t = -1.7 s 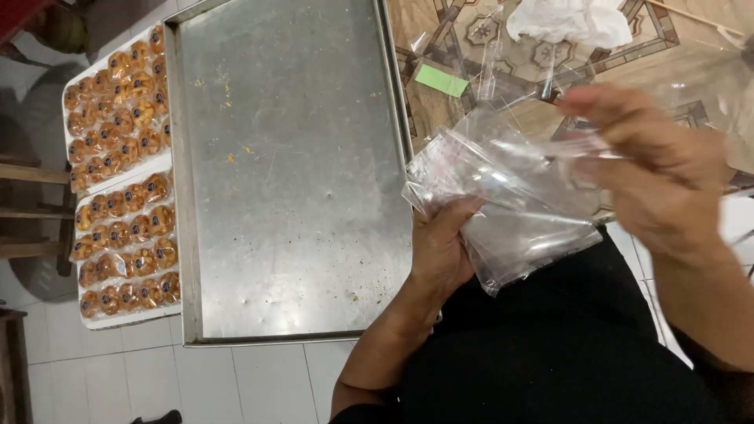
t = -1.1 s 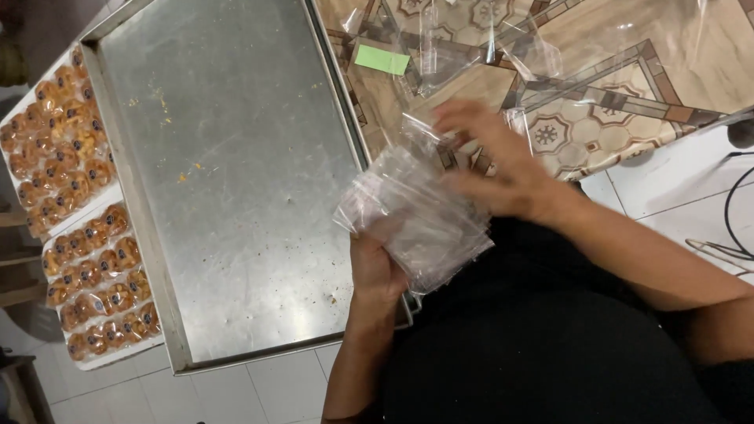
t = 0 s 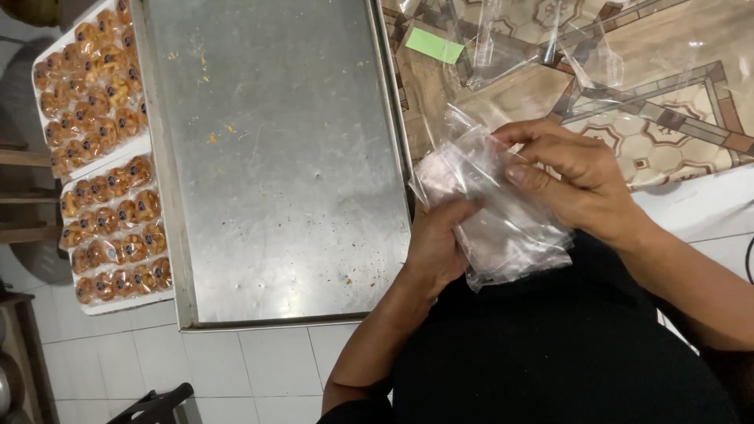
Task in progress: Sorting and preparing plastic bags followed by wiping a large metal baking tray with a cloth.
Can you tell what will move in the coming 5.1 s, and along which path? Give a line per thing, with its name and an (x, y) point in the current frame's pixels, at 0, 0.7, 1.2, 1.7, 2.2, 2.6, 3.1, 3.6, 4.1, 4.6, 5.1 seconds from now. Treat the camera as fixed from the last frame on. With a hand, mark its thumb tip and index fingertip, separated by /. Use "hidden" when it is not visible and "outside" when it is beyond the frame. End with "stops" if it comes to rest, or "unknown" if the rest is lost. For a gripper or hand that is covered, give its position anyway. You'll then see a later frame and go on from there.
stack of clear plastic bags: (495, 212) (471, 188) (483, 193) (476, 189) (480, 191) (483, 180) (460, 176) (478, 166) (479, 168) (492, 180) (483, 196)
left hand: (485, 203)/(484, 189) (453, 178)/(455, 181) (468, 192)/(460, 187) (485, 196)/(472, 186) (461, 178)/(458, 201) (452, 164)/(452, 182) (448, 162)/(436, 200) (466, 168)/(459, 153) (460, 176)/(460, 172) (473, 181)/(479, 203) (460, 198)/(465, 192)
right hand: (511, 177)/(499, 168) (560, 122)/(561, 95) (525, 153)/(520, 116) (501, 165)/(509, 115) (512, 159)/(512, 112) (544, 102)/(532, 86) (483, 178)/(482, 124) (512, 144)/(507, 112) (534, 123)/(530, 94) (648, 204)/(607, 158) (506, 208)/(506, 178)

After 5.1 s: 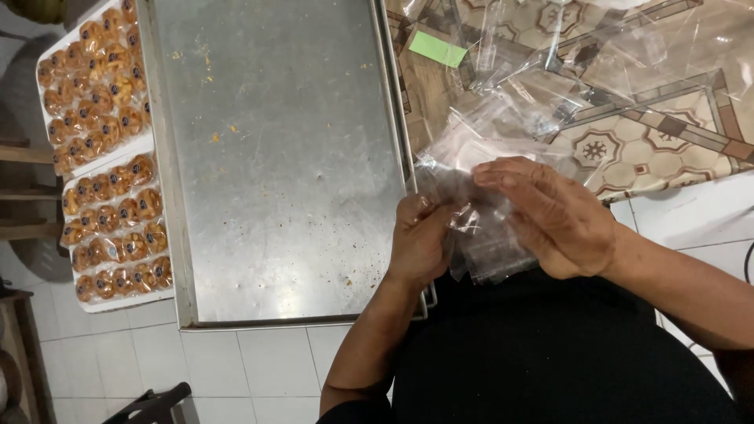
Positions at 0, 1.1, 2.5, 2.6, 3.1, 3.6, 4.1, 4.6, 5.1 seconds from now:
stack of clear plastic bags: (485, 200) (458, 197) (507, 211) (498, 204) (476, 207) (478, 206) (482, 210) (484, 211) (492, 207)
clear plastic bag: hidden hidden hidden hidden hidden hidden (611, 89) (619, 63) (567, 145)
left hand: (462, 202)/(468, 195) (450, 175)/(464, 183) (489, 187)/(491, 189) (494, 189)/(497, 193) (468, 198)/(486, 198) (476, 187)/(494, 191) (478, 203)/(483, 195) (474, 201)/(474, 195) (482, 199)/(485, 187)
right hand: (508, 212)/(509, 183) (493, 200)/(491, 195) outside (555, 218)/(558, 240) (536, 225)/(538, 232) (521, 241)/(521, 247) (535, 229)/(520, 208) (642, 70)/(634, 72) (597, 156)/(585, 137)

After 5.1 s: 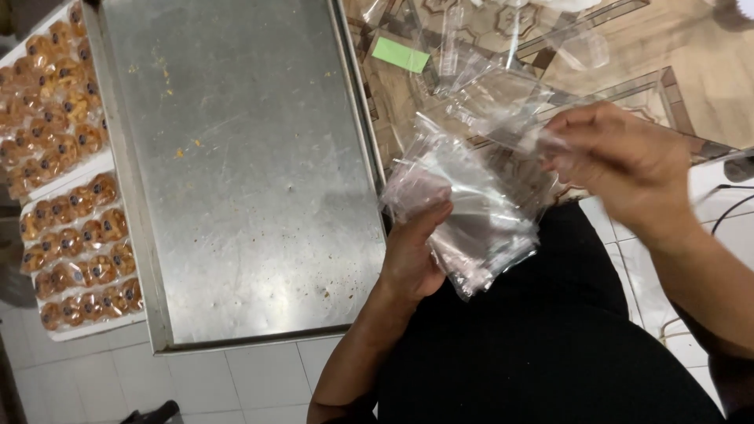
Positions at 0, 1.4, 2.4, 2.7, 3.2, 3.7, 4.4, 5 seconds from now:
stack of clear plastic bags: (462, 212) (459, 214) (466, 211) (452, 207) (426, 208) (387, 209) (448, 220) (422, 218)
clear plastic bag: (524, 153) (469, 197) hidden hidden hidden hidden hidden hidden
clear plastic bag: (531, 182) (531, 182) (531, 182) (531, 182) (531, 182) (514, 195) (466, 215) hidden
left hand: (451, 205)/(454, 192) (449, 202)/(463, 197) (458, 205)/(446, 197) (458, 207)/(456, 188) (406, 229)/(434, 202) (373, 204)/(374, 204) (443, 217)/(444, 204) (424, 217)/(427, 198)
right hand: (556, 160)/(543, 142) (488, 179)/(491, 153) (666, 41)/(664, 45) (503, 238)/(486, 208) (443, 285)/(437, 242) (538, 207)/(520, 199) (498, 232)/(466, 191) (454, 278)/(430, 224)

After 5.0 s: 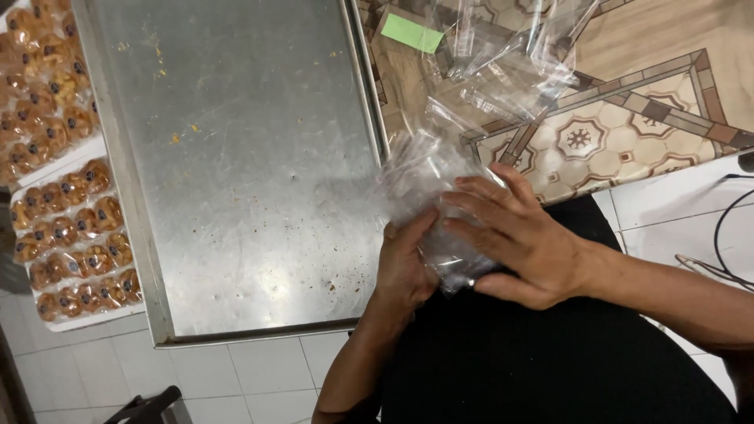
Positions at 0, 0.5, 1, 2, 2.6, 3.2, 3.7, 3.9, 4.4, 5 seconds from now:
stack of clear plastic bags: (436, 210) (429, 211) (433, 203) (434, 194) (430, 200) (426, 199) (403, 210) (401, 214) (406, 207) (420, 206)
clear plastic bag: (477, 45) (474, 33) (508, 22) (487, 56) (543, 38) (431, 193) hidden hidden hidden hidden
left hand: (437, 209)/(439, 188) (414, 210)/(408, 208) (417, 200)/(413, 200) (422, 190)/(420, 192) (422, 192)/(424, 192) (404, 188)/(427, 188) (390, 215)/(384, 215) (384, 216)/(383, 217) (390, 210)/(387, 212) (406, 203)/(404, 203)
right hand: (472, 274)/(446, 217) (461, 14)/(486, 17) outside (534, 20)/(532, 16) outside/(581, 6) (457, 246)/(467, 239) (462, 59)/(451, 35) (443, 62)/(452, 39) (458, 60)/(453, 78) (510, 53)/(478, 38)

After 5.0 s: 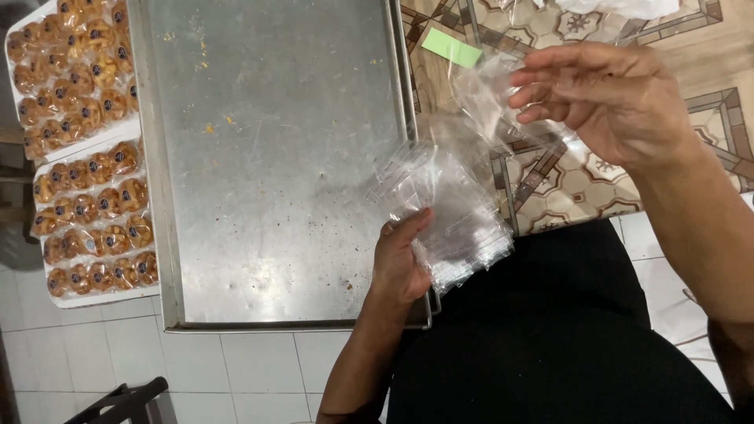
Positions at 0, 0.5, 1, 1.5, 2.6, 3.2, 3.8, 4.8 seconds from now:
stack of clear plastic bags: (445, 217) (428, 222) (430, 223) (444, 208) (453, 229) (431, 237) (406, 222) (444, 200)
clear plastic bag: (458, 141) (458, 141) (460, 142) (466, 192) (460, 219) hidden hidden hidden
clear plastic bag: hidden hidden hidden hidden hidden (466, 159) (473, 155) (497, 207)
left hand: (432, 212)/(429, 212) (413, 217)/(409, 218) (410, 219)/(404, 226) (428, 209)/(431, 205) (433, 220)/(439, 218) (415, 245)/(403, 269) (397, 231)/(390, 232) (441, 208)/(438, 217)
right hand: (555, 80)/(527, 64) (494, 158)/(495, 106) (492, 120)/(480, 128) (485, 183)/(494, 198) (521, 223)/(492, 211) (473, 216)/(452, 190) (512, 116)/(505, 125) (522, 199)/(502, 214)

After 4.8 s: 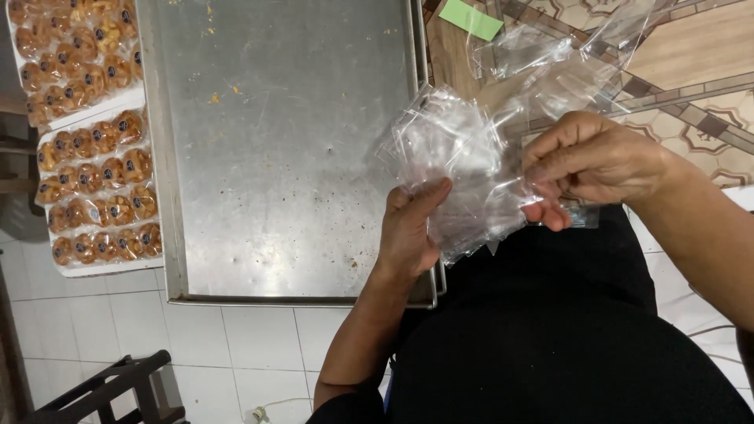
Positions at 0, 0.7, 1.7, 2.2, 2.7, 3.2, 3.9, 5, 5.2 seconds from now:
stack of clear plastic bags: (454, 174) (450, 174) (474, 213) (471, 209) (415, 185) (456, 176) (448, 183) (438, 187) (453, 190)
clear plastic bag: (512, 177) (488, 163) hidden hidden hidden hidden hidden hidden hidden
clear plastic bag: (571, 212) (571, 212) hidden hidden (541, 189) (508, 167) (474, 178) hidden hidden
clear plastic bag: (571, 88) (571, 88) (571, 88) (571, 88) (571, 88) (571, 88) (571, 88) (588, 83) (609, 83)
left hand: (450, 183)/(447, 192) (447, 183)/(442, 201) (427, 277)/(449, 207) (467, 214)/(462, 207) (400, 195)/(390, 199) (456, 197)/(460, 201) (455, 199)/(456, 209) (429, 199)/(419, 199) (447, 202)/(434, 207)
right hand: (537, 172)/(515, 187) (522, 169)/(510, 193) (527, 245)/(512, 230) (551, 262)/(497, 212) (553, 216)/(533, 187) (556, 163)/(550, 169) (489, 186)/(499, 164) (589, 77)/(584, 88) (632, 58)/(625, 60)

